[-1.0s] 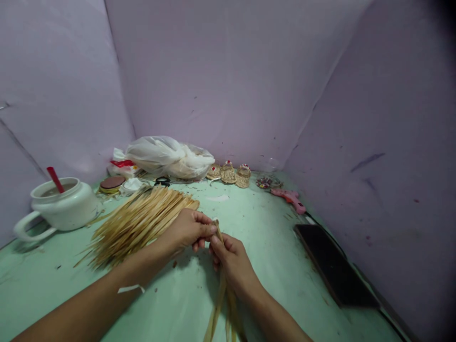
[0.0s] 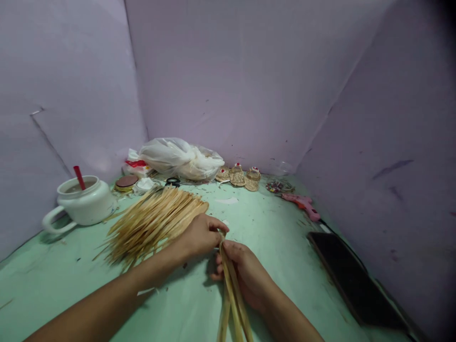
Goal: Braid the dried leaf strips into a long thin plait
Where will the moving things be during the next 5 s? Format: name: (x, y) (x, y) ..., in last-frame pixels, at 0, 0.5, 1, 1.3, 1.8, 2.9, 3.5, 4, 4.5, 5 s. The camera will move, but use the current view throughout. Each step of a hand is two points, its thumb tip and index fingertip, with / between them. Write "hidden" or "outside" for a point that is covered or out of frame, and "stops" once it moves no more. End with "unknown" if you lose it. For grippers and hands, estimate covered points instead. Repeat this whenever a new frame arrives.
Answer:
bundle of dried leaf strips: (230, 283) (237, 284) (236, 285) (234, 282) (235, 283) (229, 276) (232, 274) (231, 278) stops
short dried leaf strip: hidden hidden (198, 203) (215, 248) (198, 237) stops
long dried leaf strip: hidden hidden hidden hidden (179, 235) (175, 279) stops
left hand: (220, 236)/(228, 231) (189, 224)/(189, 224) (198, 210)/(195, 215) (226, 232)/(219, 237) (209, 215)/(206, 220) (162, 198)/(160, 202) (220, 255)/(218, 261) (179, 223)/(173, 226) (155, 210)/(155, 208) (150, 194)/(149, 196)
right hand: (222, 240)/(217, 249) (232, 231)/(232, 238) (228, 234)/(229, 238) (235, 229)/(231, 229) (239, 229)/(234, 227) (226, 232)/(219, 235) (242, 226)/(237, 221) (241, 230)/(236, 226) stops

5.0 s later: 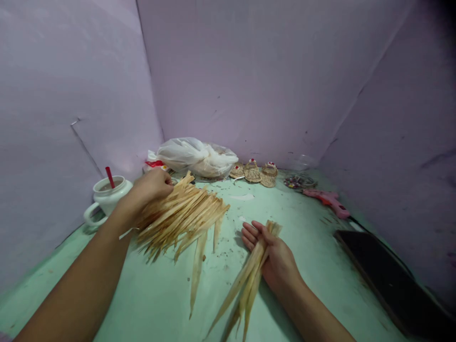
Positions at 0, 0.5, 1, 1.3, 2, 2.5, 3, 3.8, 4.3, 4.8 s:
bundle of dried leaf strips: (252, 273) (252, 272) (253, 268) (247, 263) (257, 270) (242, 278) (243, 278) (244, 280) (237, 279) (238, 280)
left hand: (169, 191)/(169, 193) (178, 206)/(179, 206) (201, 198)/(195, 199) (249, 246)/(241, 251) (239, 228)/(236, 237) (263, 246)/(253, 255) (260, 247)/(254, 246) (259, 244)/(254, 245) (258, 246)/(259, 247) (258, 248)/(259, 247)
right hand: (259, 227)/(254, 224) (259, 227)/(254, 224) (258, 223)/(252, 224) (262, 219)/(253, 220) (270, 218)/(270, 220) (254, 223)/(246, 222) (257, 220)/(243, 226) (255, 225)/(243, 226) (255, 226)/(250, 227) (253, 226)/(250, 231)

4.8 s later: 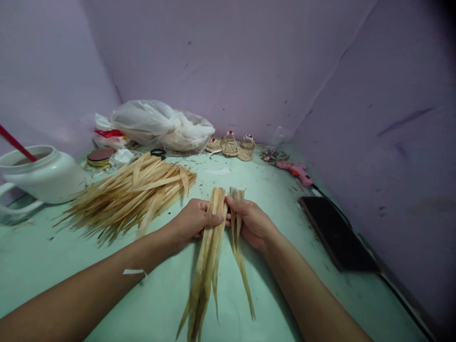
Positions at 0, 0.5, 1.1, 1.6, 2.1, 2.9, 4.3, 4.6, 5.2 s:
bundle of dried leaf strips: (208, 253) (211, 251) (210, 254) (211, 252) (208, 254) (213, 252) (222, 259) (222, 259) (219, 261)
small bunch of short leaf strips: (238, 237) (240, 237) (244, 243) (246, 241) (248, 245) (249, 242) hidden hidden hidden
left hand: (229, 220)/(231, 219) (230, 216)/(227, 217) (231, 220)/(225, 222) (229, 211)/(223, 222) (231, 216)/(224, 226) (228, 209)/(225, 220) (226, 215)/(219, 223) (223, 211)/(216, 218) (224, 217)/(216, 216)
right hand: (226, 199)/(223, 204) (231, 196)/(218, 198) (224, 205)/(231, 209) (226, 202)/(233, 207) (226, 200)/(232, 206) (226, 200)/(234, 210) (219, 213)/(221, 212) (222, 213)/(222, 211) (219, 214)/(221, 212)

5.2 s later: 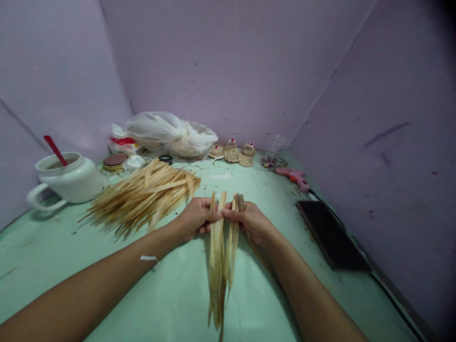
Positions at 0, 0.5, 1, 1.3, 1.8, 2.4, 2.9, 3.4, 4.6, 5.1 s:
bundle of dried leaf strips: (221, 255) (222, 253) (223, 251) (223, 252) (215, 250) (215, 250) (215, 251) (211, 254) (209, 252) (205, 242)
small bunch of short leaf strips: hidden hidden hidden hidden hidden hidden hidden (245, 238) (253, 224) (170, 179)
left hand: (226, 216)/(218, 215) (213, 211)/(211, 208) (216, 209)/(213, 209) (220, 211)/(219, 213) (211, 213)/(210, 209) (213, 215)/(212, 213) (220, 205)/(214, 209) (227, 219)/(217, 221) (225, 217)/(219, 214) (215, 230)/(213, 224)
right hand: (221, 213)/(223, 213) (226, 212)/(228, 213) (225, 210)/(230, 212) (221, 214)/(223, 215) (217, 224)/(225, 228) (223, 222)/(224, 227) (221, 210)/(220, 214) (224, 207)/(227, 208) (256, 178)/(248, 183) (172, 153)/(170, 159)

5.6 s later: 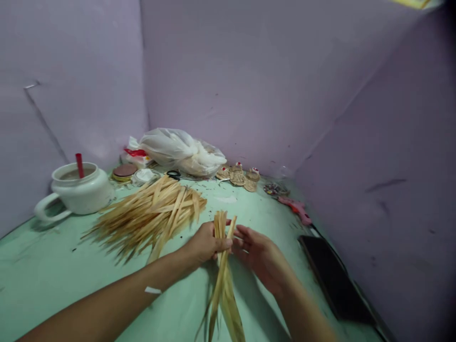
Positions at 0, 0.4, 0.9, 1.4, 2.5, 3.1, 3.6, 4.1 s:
bundle of dried leaf strips: (223, 274) (235, 291) (237, 296) (250, 303) (255, 309) (264, 317) stops
left hand: (240, 243)/(234, 226) (250, 264)/(246, 250) unknown
right hand: (246, 227)/(239, 226) (250, 237)/(237, 241) (236, 244)/(231, 258) (238, 242)/(234, 249) (237, 246)/(231, 254) (238, 251)/(228, 262) (239, 247)/(229, 259) (236, 250)/(234, 261)

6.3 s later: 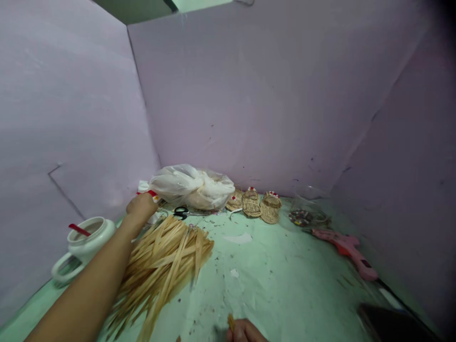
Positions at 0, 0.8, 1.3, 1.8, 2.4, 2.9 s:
thin white tape roll: hidden (156, 176) (238, 285) (233, 305) (226, 296) (222, 288)
left hand: (155, 206)/(153, 205) (146, 180)/(145, 178) (223, 293)/(219, 293) outside/(250, 331) (230, 333)/(243, 336) (226, 320)/(236, 322)

